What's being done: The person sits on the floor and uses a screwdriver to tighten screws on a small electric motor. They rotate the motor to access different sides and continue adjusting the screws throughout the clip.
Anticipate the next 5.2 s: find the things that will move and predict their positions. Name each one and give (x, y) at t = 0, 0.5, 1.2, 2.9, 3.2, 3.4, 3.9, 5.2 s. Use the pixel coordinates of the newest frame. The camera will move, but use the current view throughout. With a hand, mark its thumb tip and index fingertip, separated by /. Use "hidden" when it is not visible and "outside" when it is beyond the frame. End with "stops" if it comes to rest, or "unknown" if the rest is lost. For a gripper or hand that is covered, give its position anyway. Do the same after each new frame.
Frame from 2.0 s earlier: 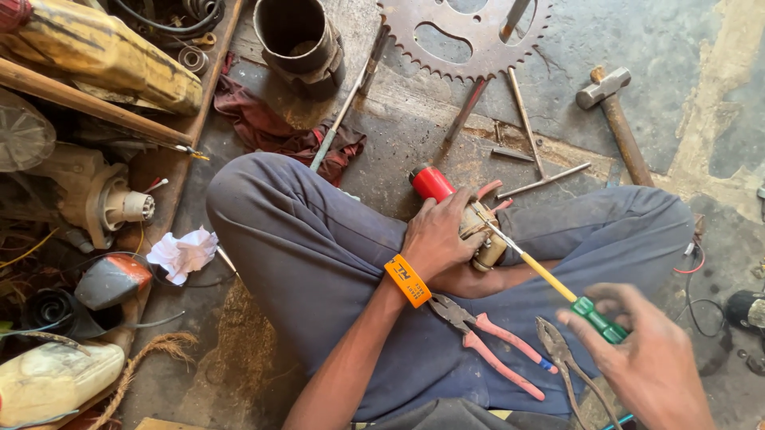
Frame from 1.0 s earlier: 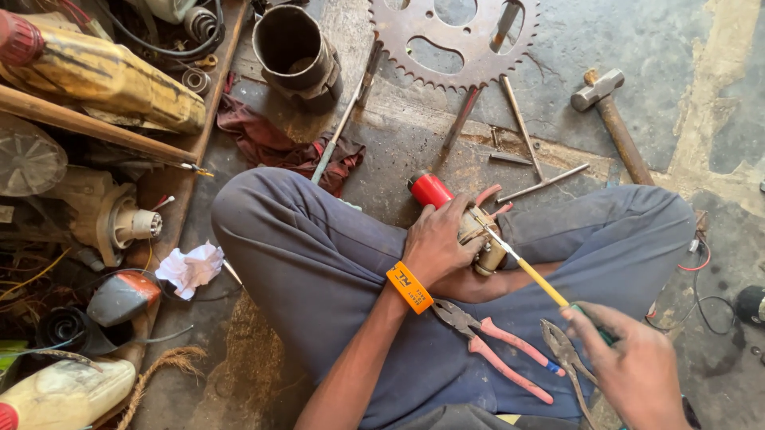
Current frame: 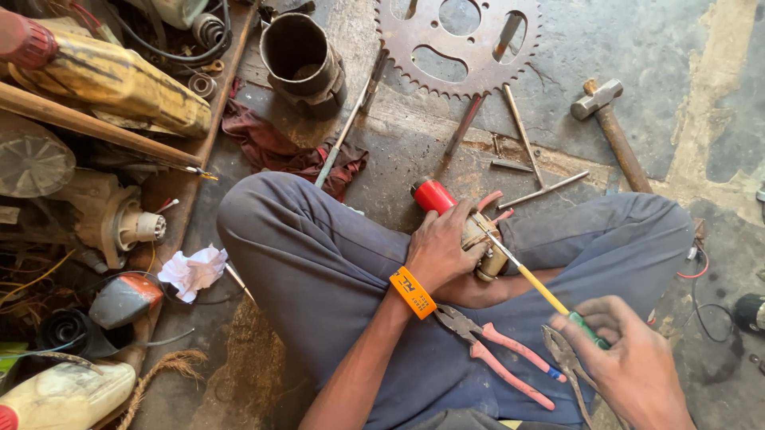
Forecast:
green-handled screwdriver with yellow shaft: (547, 296) (548, 297) (549, 295) hidden hidden (504, 270) (509, 277) (519, 274)
small metal electric motor with red end: (464, 226) (466, 227) (465, 224) (411, 230) (436, 263) (433, 223) (443, 205) (445, 206)
left hand: (487, 247)/(471, 202) (487, 247)/(470, 199) (487, 248)/(470, 208) (470, 257)/(458, 222) (446, 237)/(436, 205) (446, 232)/(439, 202) (459, 218)/(450, 183) (458, 218)/(459, 179)

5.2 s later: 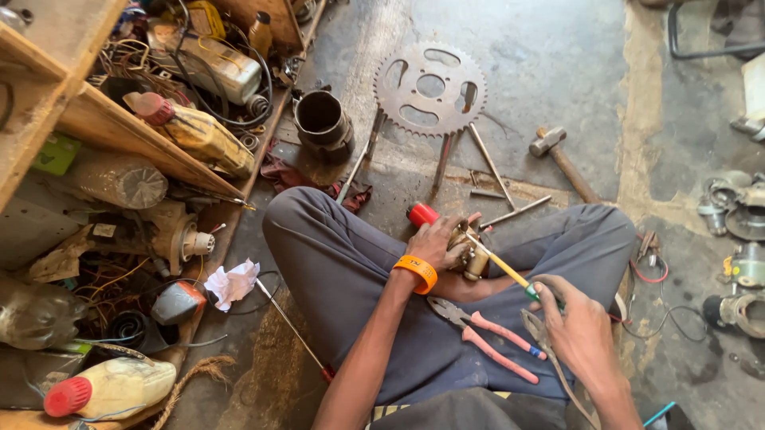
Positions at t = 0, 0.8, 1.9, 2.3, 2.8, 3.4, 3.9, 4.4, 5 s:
right hand: (538, 290)/(542, 284) (549, 316)/(561, 294) (566, 320)/(566, 311) (573, 319)/(563, 318) (581, 319)/(560, 328) (577, 318)/(569, 317) (580, 324)/(559, 320) (578, 323)/(545, 334) (561, 308)/(537, 319)

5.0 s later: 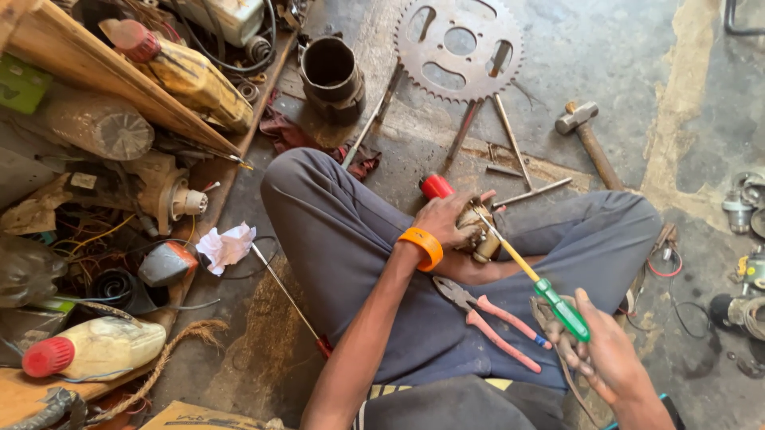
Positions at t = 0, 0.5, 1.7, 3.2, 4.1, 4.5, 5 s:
right hand: (573, 296)/(544, 304) (582, 308)/(553, 303) (574, 327)/(560, 311) (581, 334)/(579, 316) (587, 324)/(577, 310) (578, 326)/(582, 311) (570, 332)/(583, 315)

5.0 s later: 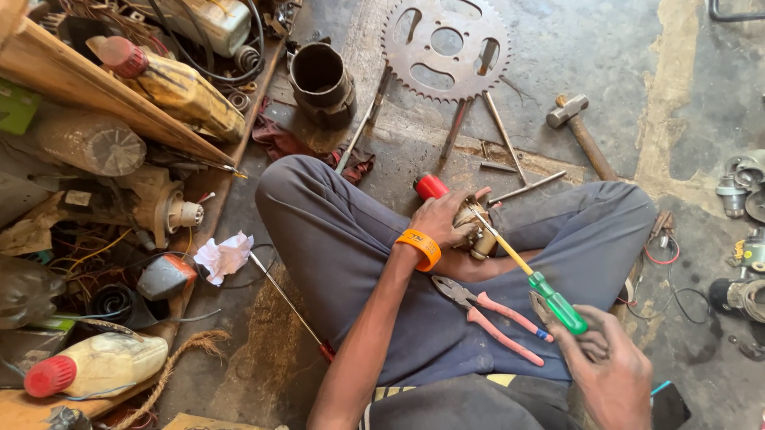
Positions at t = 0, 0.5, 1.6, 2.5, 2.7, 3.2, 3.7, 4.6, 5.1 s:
right hand: (567, 330)/(580, 313) (577, 322)/(577, 327) (576, 322)/(582, 321) (569, 328)/(573, 325) (576, 320)/(573, 319) (575, 319)/(570, 315) (571, 322)/(571, 312) (569, 298)/(558, 293) (565, 317)/(563, 299)

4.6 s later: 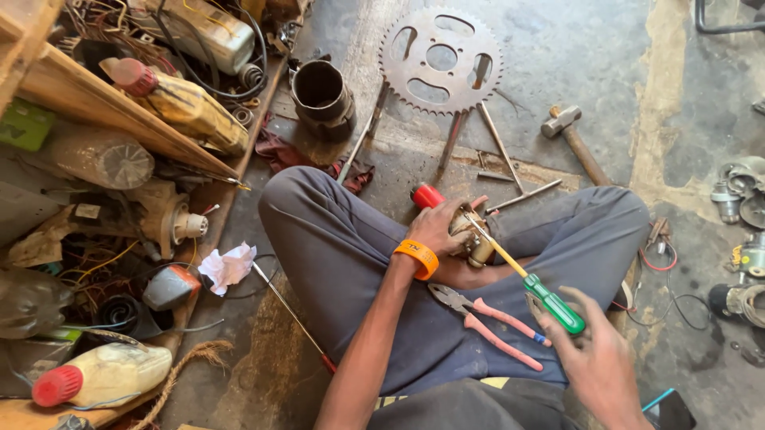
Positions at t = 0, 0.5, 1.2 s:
right hand: (566, 308)/(556, 303) (564, 328)/(562, 310) (566, 324)/(561, 325)

